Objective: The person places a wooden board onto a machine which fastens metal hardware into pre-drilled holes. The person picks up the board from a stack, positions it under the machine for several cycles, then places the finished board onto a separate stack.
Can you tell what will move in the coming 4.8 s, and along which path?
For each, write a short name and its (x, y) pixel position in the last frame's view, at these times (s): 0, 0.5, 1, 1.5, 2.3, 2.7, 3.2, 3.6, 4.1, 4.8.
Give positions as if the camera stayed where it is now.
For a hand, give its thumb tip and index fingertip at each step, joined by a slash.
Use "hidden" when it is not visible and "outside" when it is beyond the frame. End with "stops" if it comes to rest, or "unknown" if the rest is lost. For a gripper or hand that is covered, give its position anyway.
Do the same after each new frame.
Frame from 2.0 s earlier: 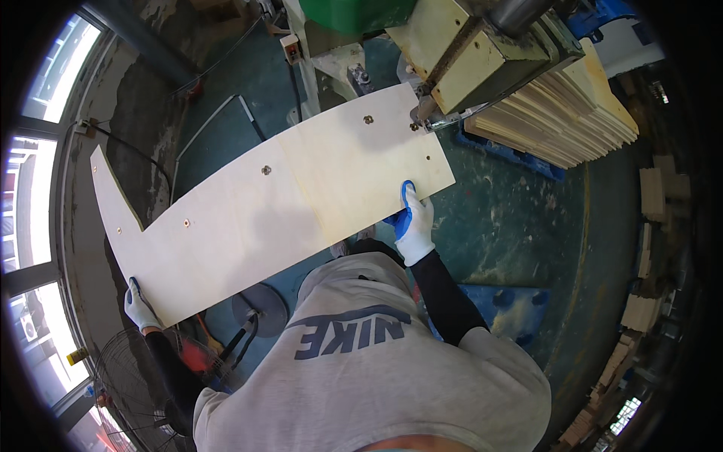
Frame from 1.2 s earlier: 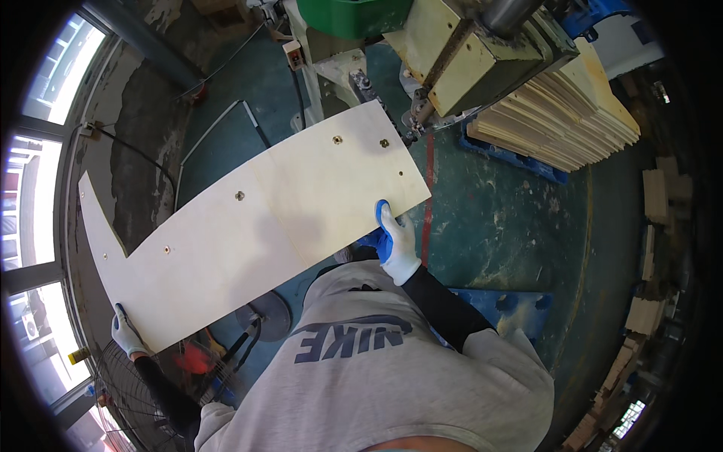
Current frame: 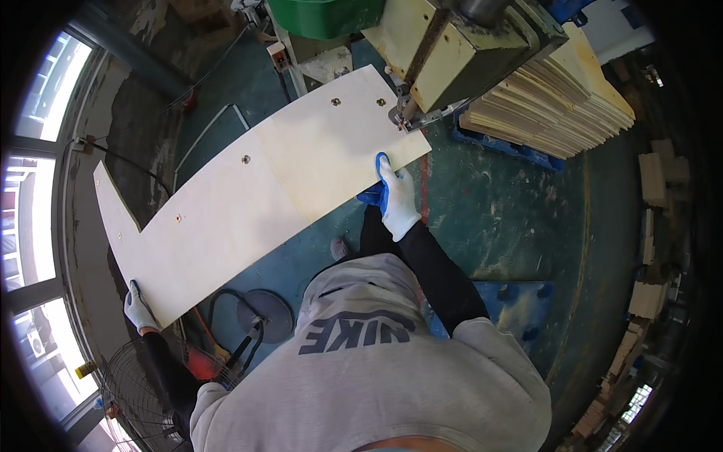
L-shaped plywood board: (251, 203) (251, 214) (402, 234) (573, 174) (546, 47) (560, 47) (564, 52) (547, 21) stops
L-shaped plywood board: hidden hidden hidden hidden hidden hidden hidden hidden (555, 395) (525, 422)
left hand: (131, 281)/(141, 287) (129, 302)/(141, 311) (234, 291)/(235, 304) (498, 217)/(482, 215) (544, 57)/(537, 51) (566, 44)/(555, 33) (563, 62)/(549, 46) (573, 60)/(567, 49) (522, 259)/(513, 269) (505, 376)/(511, 389)
right hand: (382, 159)/(373, 161) (388, 165)/(378, 161) (515, 229)/(515, 205) (591, 184)/(596, 170) (577, 91)/(576, 84) (584, 68)/(585, 62) (579, 94)/(578, 84) (581, 90)/(579, 82) (541, 145)/(535, 146) (520, 244)/(514, 245)

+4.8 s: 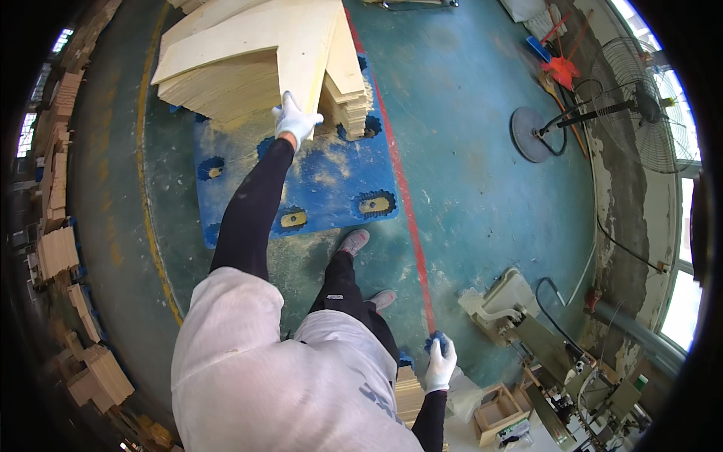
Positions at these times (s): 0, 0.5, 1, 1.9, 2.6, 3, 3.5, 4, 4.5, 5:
L-shaped plywood board: (282, 32) (369, 338) (505, 319) (574, 430) outside (571, 392) (587, 382) (584, 381) (581, 381) (589, 384)
left hand: (319, 120)/(284, 94) (395, 350)/(363, 304) (417, 321)/(420, 277) (538, 377)/(541, 365) (546, 378)/(549, 376) (590, 299)/(591, 297) (606, 315)/(607, 318) (603, 332)/(602, 336) (601, 330)/(599, 335) (609, 324)/(604, 324)
right hand: (436, 340)/(436, 333) (395, 288)/(392, 246) (445, 283)/(450, 269) (460, 392)/(460, 410) (440, 445)/(434, 444) (468, 423)/(471, 418) (485, 404)/(485, 401) (487, 396)/(487, 393) (486, 392)/(484, 388) (486, 389)/(484, 385)

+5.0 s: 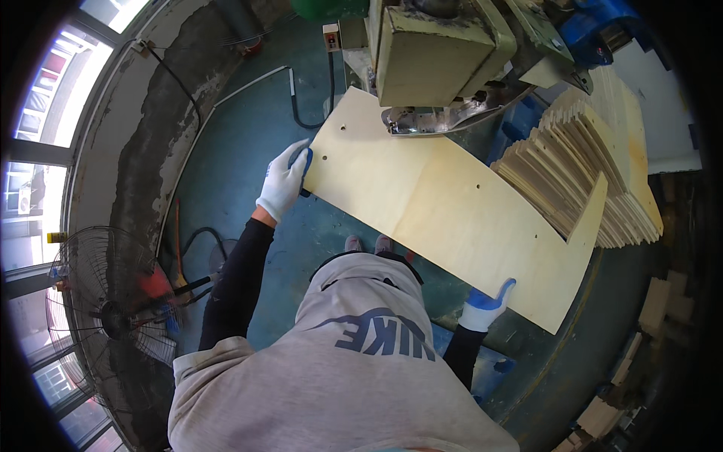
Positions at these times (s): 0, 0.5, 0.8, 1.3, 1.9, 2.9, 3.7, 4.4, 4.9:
L-shaped plywood board: (458, 209) (480, 231) (471, 244) (468, 244) (480, 235) (461, 249) (454, 240) (407, 197) (404, 172)
left hand: (307, 152)/(310, 144) (345, 148)/(348, 156) (351, 143)/(350, 149) (342, 143)/(340, 169) (372, 125)/(373, 144) (319, 156)/(327, 177) (291, 160)/(295, 167) (246, 135)/(248, 139) (257, 113)/(249, 100)
right hand: (513, 283)/(505, 262) (516, 314)/(512, 293) (500, 319)/(499, 302) (499, 326)/(497, 306) (505, 317)/(506, 298) (500, 321)/(499, 300) (493, 292)/(492, 274) (463, 251)/(455, 234) (470, 226)/(463, 210)

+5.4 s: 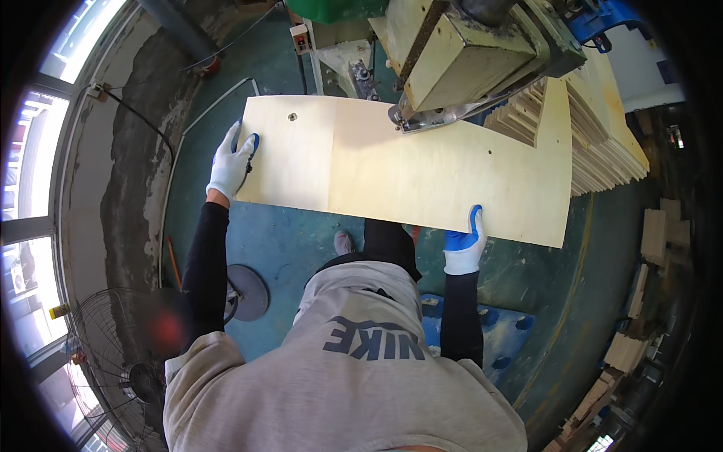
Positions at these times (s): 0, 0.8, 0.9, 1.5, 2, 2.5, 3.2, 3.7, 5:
L-shaped plywood board: (412, 169) (396, 191) (375, 202) (343, 203) (343, 178) (346, 157) (338, 155) (320, 190) (294, 176)
left hand: (253, 137)/(238, 122) (303, 195)/(318, 181) (280, 211)/(296, 193) (235, 213)/(250, 193) (230, 184)/(245, 167) (237, 160)/(250, 146) (230, 161)/(245, 147) (253, 213)/(256, 200) (260, 192)/(255, 179)
right hand: (481, 209)/(470, 195) (465, 257)/(455, 238) (462, 279)/(458, 259) (510, 244)/(511, 230) (504, 215)/(516, 199) (505, 191)/(514, 175) (504, 191)/(508, 177) (487, 189)/(478, 191) (396, 191)/(394, 182)

